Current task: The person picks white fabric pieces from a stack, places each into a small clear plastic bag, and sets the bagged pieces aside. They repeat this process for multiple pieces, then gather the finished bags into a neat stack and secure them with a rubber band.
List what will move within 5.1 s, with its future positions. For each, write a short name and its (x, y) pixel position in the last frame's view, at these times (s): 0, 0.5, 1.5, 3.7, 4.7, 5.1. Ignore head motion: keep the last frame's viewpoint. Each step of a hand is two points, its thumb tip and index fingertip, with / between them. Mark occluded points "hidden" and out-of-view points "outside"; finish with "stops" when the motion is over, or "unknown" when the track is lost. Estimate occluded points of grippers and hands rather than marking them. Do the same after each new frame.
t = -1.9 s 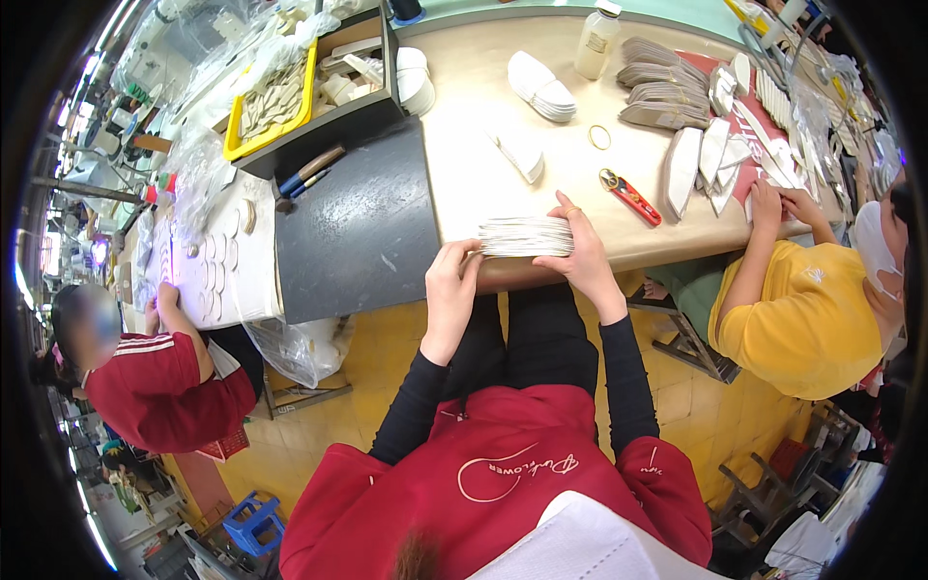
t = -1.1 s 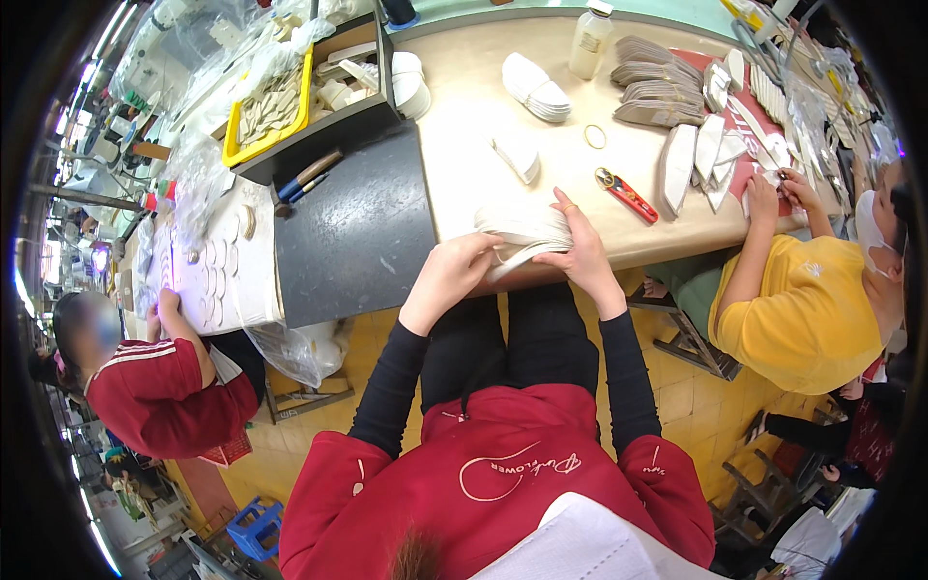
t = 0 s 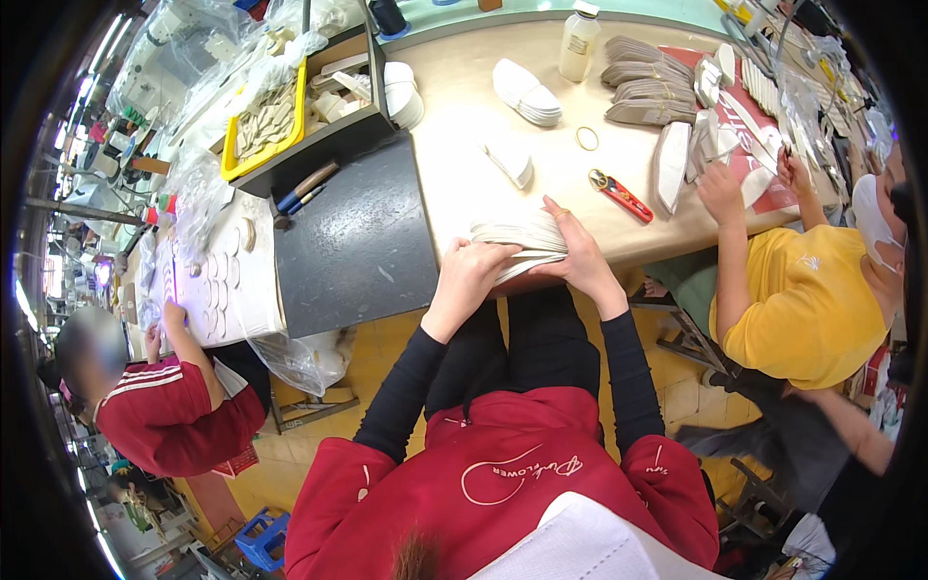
stack of white fabric pieces: (522, 244) (525, 245) (516, 240) (526, 225) (518, 225) (531, 283)
yellow rubber band: hidden hidden hidden hidden (615, 245) (584, 262)
left hand: (506, 261)/(513, 249) (523, 261)/(529, 249) (488, 243)/(473, 222) (526, 257)/(512, 199) (505, 246)/(497, 209) (505, 273)/(542, 279)
right hand: (531, 267)/(546, 194) (530, 266)/(543, 197) (532, 258)/(541, 213) (537, 248)/(583, 202) (609, 241)/(611, 218) (544, 310)/(554, 222)

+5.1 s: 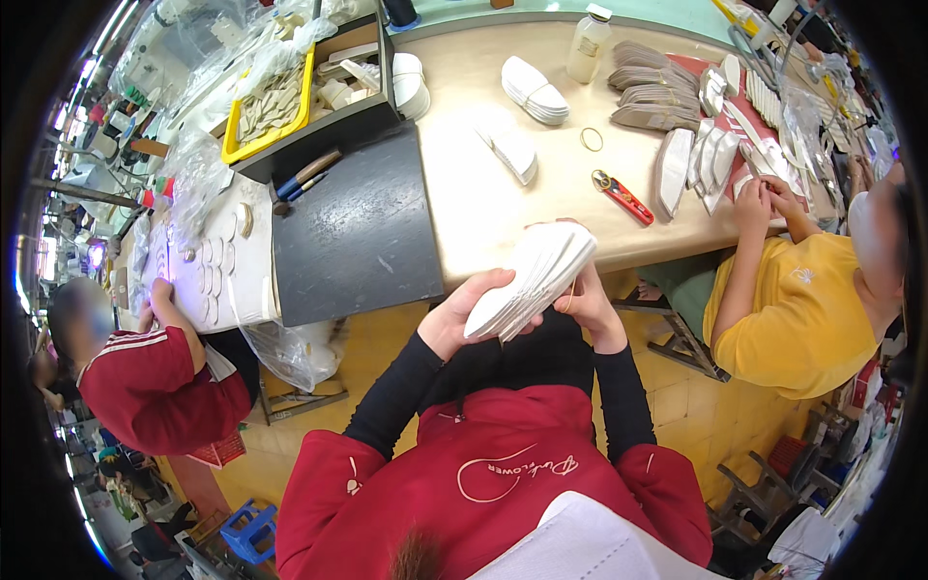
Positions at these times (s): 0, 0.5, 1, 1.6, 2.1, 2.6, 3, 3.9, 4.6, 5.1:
stack of white fabric pieces: (531, 280) (506, 256) (507, 286) (329, 225) (287, 241) stops
stack of white fabric pieces: (410, 86) (410, 86) (410, 86) (410, 86) (410, 86) (451, 66) (473, 53) (313, 231) stops
yellow rubber band: (584, 261) (529, 288) (489, 289) (327, 224) (284, 234) stops
left hand: (507, 267)/(542, 276) (505, 250)/(498, 235) (497, 317)/(493, 274) (318, 230)/(321, 225) (281, 305)/(327, 288) (248, 481)/(268, 443) (212, 458)/(243, 436) outside outside (327, 292)/(324, 256)
right hand: (545, 306)/(557, 220) (523, 339)/(522, 302) (519, 316)/(531, 241) (542, 272)/(548, 247) (505, 230)/(505, 206) (444, 64)/(458, 56) (491, 45)/(491, 54) (436, 270)/(433, 246) (596, 276)/(590, 259) (603, 283)/(598, 272)

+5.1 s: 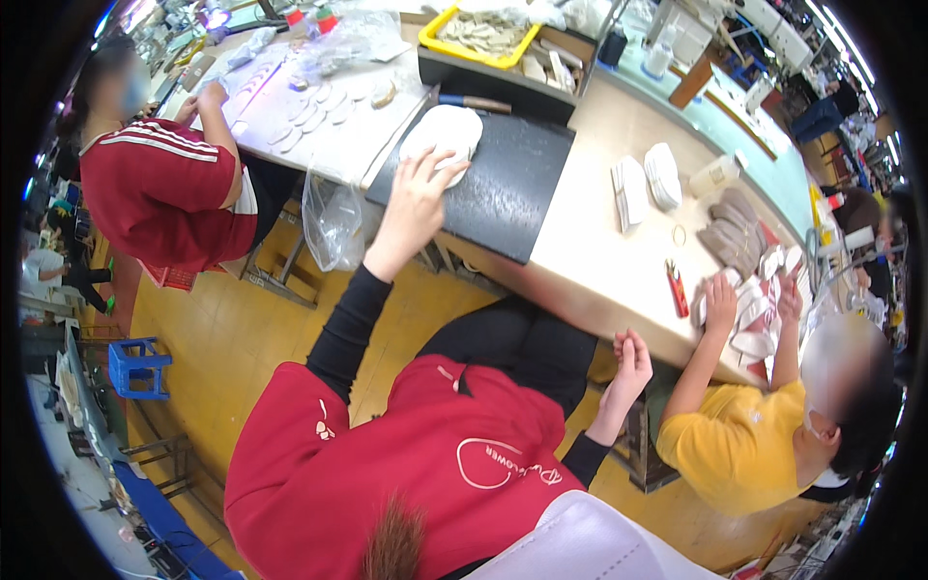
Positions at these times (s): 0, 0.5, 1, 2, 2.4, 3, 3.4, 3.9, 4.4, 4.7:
stack of white fabric pieces: (663, 177) (663, 177) (663, 177) (660, 172) (614, 185) (568, 254) (570, 242) (570, 242) (570, 251) (548, 235)
yellow rubber band: (664, 179) (664, 179) (664, 179) hidden hidden hidden (577, 239) (572, 241) (582, 258) (557, 229)
left hand: (444, 194)/(469, 166) (455, 206)/(459, 180) (483, 219)/(488, 195) (481, 204)/(485, 200) (480, 203)/(484, 199) (560, 259)/(561, 226) (554, 265)/(565, 236) (549, 264)/(561, 244) (553, 270)/(559, 240) (536, 251)/(536, 220)
right hand: (628, 339)/(627, 329) (606, 311)/(604, 302) (622, 293)/(623, 282) (634, 193)/(658, 165) (607, 207)/(626, 176) (579, 277)/(579, 244) (584, 262)/(591, 255) (576, 266)/(583, 262) (589, 274)/(592, 273) (602, 269)/(604, 262)

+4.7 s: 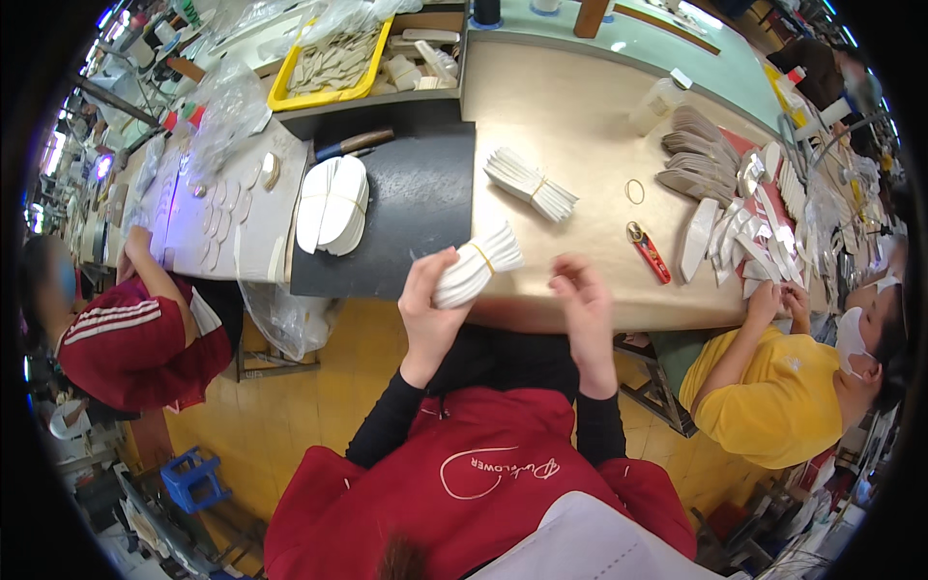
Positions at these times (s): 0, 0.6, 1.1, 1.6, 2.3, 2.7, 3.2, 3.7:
stack of white fabric pieces: (477, 265) (510, 271) (511, 292) (551, 267) stops
yellow rubber band: (483, 258) (512, 262) (639, 241) (638, 204) stops
left hand: (472, 284)/(457, 257) (485, 297)/(492, 274) (488, 307)/(470, 271) (520, 279)/(525, 241) (506, 270)/(520, 236) (500, 275)/(515, 235) (509, 285)/(524, 239) (507, 284)/(522, 242)
right hand: (548, 283)/(549, 274) (535, 264)/(541, 262) (636, 244)/(642, 239) (550, 279)/(571, 234) (533, 282)/(550, 240) (535, 279)/(551, 243) (530, 285)/(551, 245) (527, 283)/(551, 245)

